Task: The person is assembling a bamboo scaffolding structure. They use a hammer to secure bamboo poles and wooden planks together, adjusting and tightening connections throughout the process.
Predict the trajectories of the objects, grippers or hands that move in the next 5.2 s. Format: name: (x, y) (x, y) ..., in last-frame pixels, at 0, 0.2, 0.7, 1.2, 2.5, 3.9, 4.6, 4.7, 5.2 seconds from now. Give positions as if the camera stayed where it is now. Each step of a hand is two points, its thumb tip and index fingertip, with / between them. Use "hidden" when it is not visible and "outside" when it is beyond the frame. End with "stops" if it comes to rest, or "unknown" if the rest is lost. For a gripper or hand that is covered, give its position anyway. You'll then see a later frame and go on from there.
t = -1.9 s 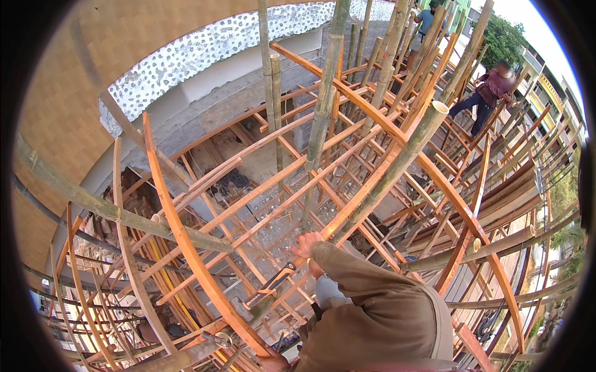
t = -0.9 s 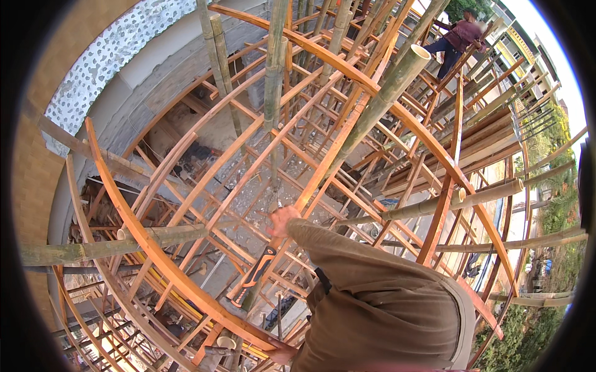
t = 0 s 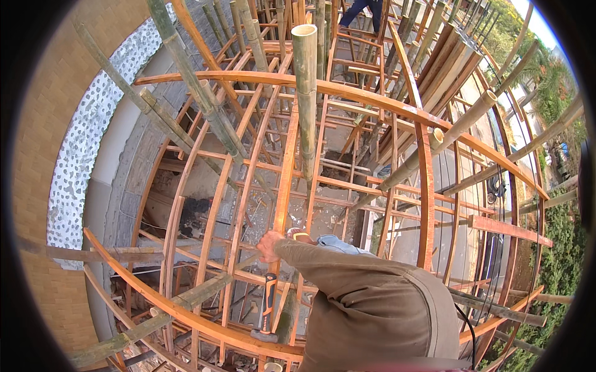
left hand: (285, 329)/(278, 341) (286, 325)/(277, 336) (317, 350)/(318, 360) (318, 349)/(321, 356) (317, 346)/(322, 354) (309, 342)/(314, 349) stops
right hand: (262, 260)/(267, 248) (263, 261)/(268, 250) (265, 255)/(268, 244) (270, 251)/(273, 242) (268, 251)/(271, 241) (261, 242)/(265, 231) (258, 241)/(258, 227) stops

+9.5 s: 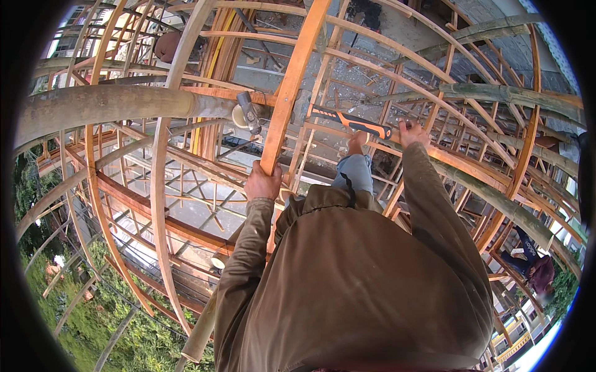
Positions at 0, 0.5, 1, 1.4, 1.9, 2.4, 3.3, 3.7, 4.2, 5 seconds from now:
left hand: (278, 165)/(262, 168) (278, 165)/(260, 168) (277, 165)/(260, 168) (277, 166)/(261, 168) (274, 164)/(258, 165) (273, 164)/(256, 162) (268, 164)/(243, 159) (270, 165)/(249, 159) (270, 164)/(253, 164) (272, 162)/(256, 164)

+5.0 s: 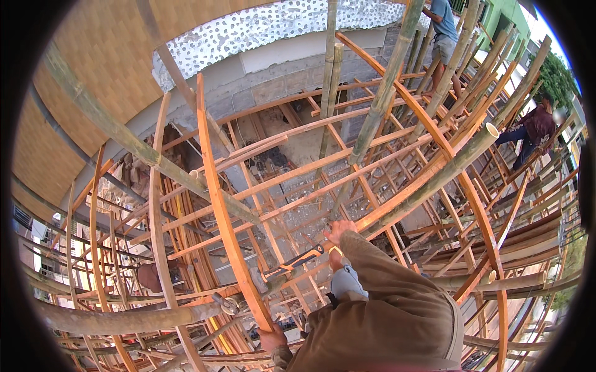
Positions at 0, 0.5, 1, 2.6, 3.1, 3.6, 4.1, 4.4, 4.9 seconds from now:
left hand: (273, 323)/(265, 331) (272, 323)/(264, 330) (274, 324)/(263, 331) (278, 327)/(263, 335) (277, 326)/(268, 337) (280, 333)/(270, 341) stops
right hand: (324, 232)/(333, 226) (324, 232)/(333, 226) (325, 232)/(334, 226) (329, 231)/(338, 228) (331, 231)/(335, 229) (335, 235)/(334, 232) (335, 235)/(336, 233) (332, 235)/(335, 234) (367, 178)/(372, 175)

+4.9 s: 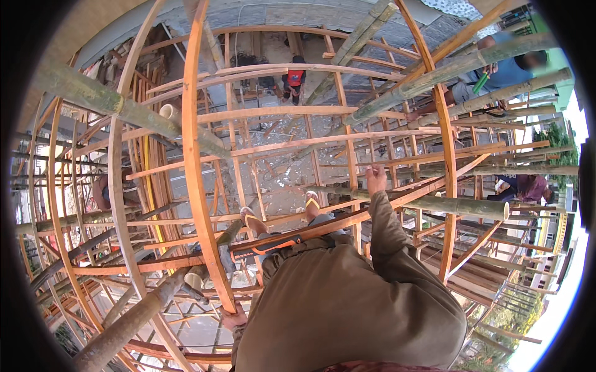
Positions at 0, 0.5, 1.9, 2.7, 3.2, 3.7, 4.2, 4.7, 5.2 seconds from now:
green-handled pliers: (481, 84) (465, 107) (166, 243) (175, 233) (178, 233) (183, 231) (182, 231) (185, 232) (188, 232)
left hand: (238, 302)/(229, 305) (235, 302)/(223, 306) (252, 301)/(236, 302) (253, 302)/(235, 301) (253, 301)/(237, 302) (254, 303)/(236, 302) (253, 302)/(237, 302) (258, 304)/(238, 302) (257, 304)/(238, 302)
right hand: (367, 169)/(372, 166) (463, 99)/(473, 113) (183, 215)/(172, 219) (192, 202)/(176, 219) (193, 206)/(182, 218) (197, 209)/(190, 212) (202, 213)/(195, 209) (207, 214)/(205, 210) (205, 217)/(203, 216)

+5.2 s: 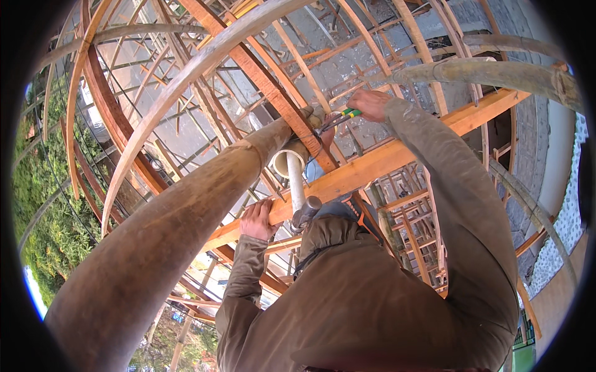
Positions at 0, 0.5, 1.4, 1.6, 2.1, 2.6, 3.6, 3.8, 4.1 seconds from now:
green-handled pliers: (346, 115) (350, 119) (347, 122) (337, 111) (356, 118) (330, 101) (356, 122) (341, 100) (338, 97)
right hand: (354, 113)/(352, 108) (361, 128)/(362, 116) (370, 124)/(367, 114) (365, 106)/(363, 97) (363, 129)/(374, 114) (348, 86)/(346, 81) (386, 129)/(389, 126) (354, 83)/(355, 83) (351, 88)/(352, 82)

